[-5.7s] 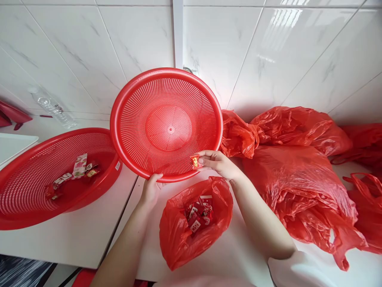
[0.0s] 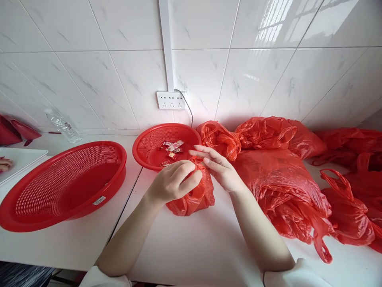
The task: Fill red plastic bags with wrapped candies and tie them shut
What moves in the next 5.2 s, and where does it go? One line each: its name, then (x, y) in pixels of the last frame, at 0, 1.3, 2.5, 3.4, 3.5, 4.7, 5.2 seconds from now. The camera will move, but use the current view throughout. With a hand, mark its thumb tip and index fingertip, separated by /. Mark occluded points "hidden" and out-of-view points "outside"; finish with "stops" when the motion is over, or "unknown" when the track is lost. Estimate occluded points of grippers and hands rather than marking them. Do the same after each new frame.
red plastic bag: (192, 193) (198, 185) (367, 161) hidden hidden hidden hidden
red plastic bag: hidden hidden hidden hidden hidden (195, 176) (180, 185)
left hand: (192, 170)/(199, 177) (151, 180)/(152, 184) (173, 190)/(174, 191) (172, 191)/(173, 192) (172, 191)/(173, 192) (175, 175)/(182, 166) (173, 183)/(179, 185)
right hand: (206, 159)/(196, 148) (240, 167)/(237, 162) (370, 148)/(378, 142) (236, 129)/(232, 125) (227, 135)/(227, 128) (208, 168)/(203, 169) (191, 188)/(192, 184)

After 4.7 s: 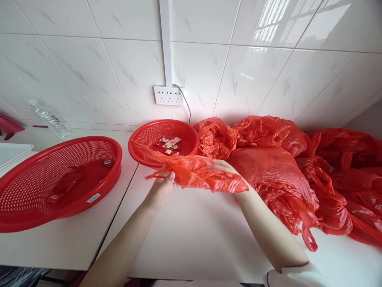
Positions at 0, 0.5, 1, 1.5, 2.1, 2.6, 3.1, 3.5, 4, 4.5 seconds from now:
red plastic bag: (194, 173) (176, 183) (182, 187) (190, 197) (189, 186) (184, 202) (184, 196) (182, 196) (182, 199) (182, 199)
left hand: (174, 172)/(181, 162) (171, 179)/(177, 181) (152, 190)/(148, 177) (188, 191)/(194, 191) (176, 202)/(180, 196) (182, 204)/(187, 197) (170, 206)/(183, 190) (182, 204)/(183, 177) (176, 213)/(180, 183) (153, 169)/(159, 170)
right hand: (207, 164)/(201, 166) (190, 185)/(191, 181) (221, 165)/(223, 166) (207, 176)/(209, 177) (187, 191)/(185, 195) (191, 203)/(186, 205) (204, 203)/(190, 183) (193, 199)/(182, 190) (197, 213)/(187, 181) (196, 190)/(191, 174)

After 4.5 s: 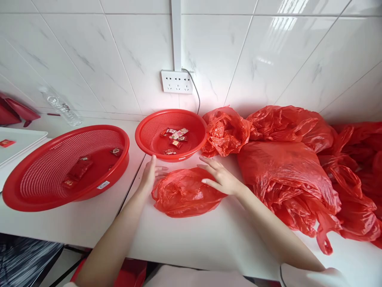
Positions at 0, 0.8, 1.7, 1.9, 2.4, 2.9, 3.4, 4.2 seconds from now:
red plastic colander basket: (171, 136) (163, 121) (168, 123) (176, 123) (168, 124) (181, 125) (168, 122) (172, 124)
small red wrapped candy: hidden (156, 155) hidden hidden (197, 166) hidden hidden hidden
long pink snack packet: (180, 133) (180, 133) (180, 133) (180, 133) (180, 133) (196, 152) (198, 159) (200, 174)
dark brown candy packet: hidden (170, 155) (170, 155) (170, 155) (170, 155) (170, 155) (179, 158) (193, 163)
left hand: (160, 159)/(165, 160) (164, 168)/(171, 162) (167, 168)/(172, 163) (170, 170)/(174, 163) (167, 167)/(175, 164) (172, 171)/(177, 164) (165, 166)/(170, 162) (168, 168)/(174, 164)
right hand: (203, 183)/(198, 166) (180, 163)/(174, 157) (187, 163)/(186, 164) (178, 168)/(174, 162) (190, 171)/(189, 172) (192, 158)/(185, 156) (196, 164)/(192, 165) (192, 167)/(185, 165)

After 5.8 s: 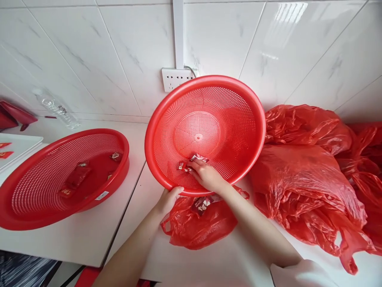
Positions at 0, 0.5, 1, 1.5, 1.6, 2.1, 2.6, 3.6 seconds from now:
red plastic colander basket: (204, 136) (177, 125) (175, 125) (186, 130) (194, 133) (171, 125) (193, 135) (170, 128)
red and white patterned candy: (191, 168) (196, 166) (199, 171) (200, 216) stops
small red and white candy: (181, 166) (181, 166) (181, 166) (181, 166) (184, 168) (194, 174) hidden hidden
red packet with white label: (199, 159) (199, 159) (199, 159) (199, 159) (199, 159) (199, 159) (193, 164) (215, 212)
left hand: (183, 186)/(187, 176) (171, 177)/(174, 172) (170, 177)/(173, 168) (178, 181)/(181, 170) (180, 183)/(184, 173) (169, 176)/(173, 169) (179, 182)/(184, 173) (170, 177)/(171, 178)
right hand: (189, 171)/(184, 164) (198, 162)/(192, 162) (198, 167)/(198, 166) (188, 174)/(184, 166) (183, 179)/(179, 166) (196, 167)/(189, 166) (193, 172)/(188, 162) (199, 198)/(195, 197)

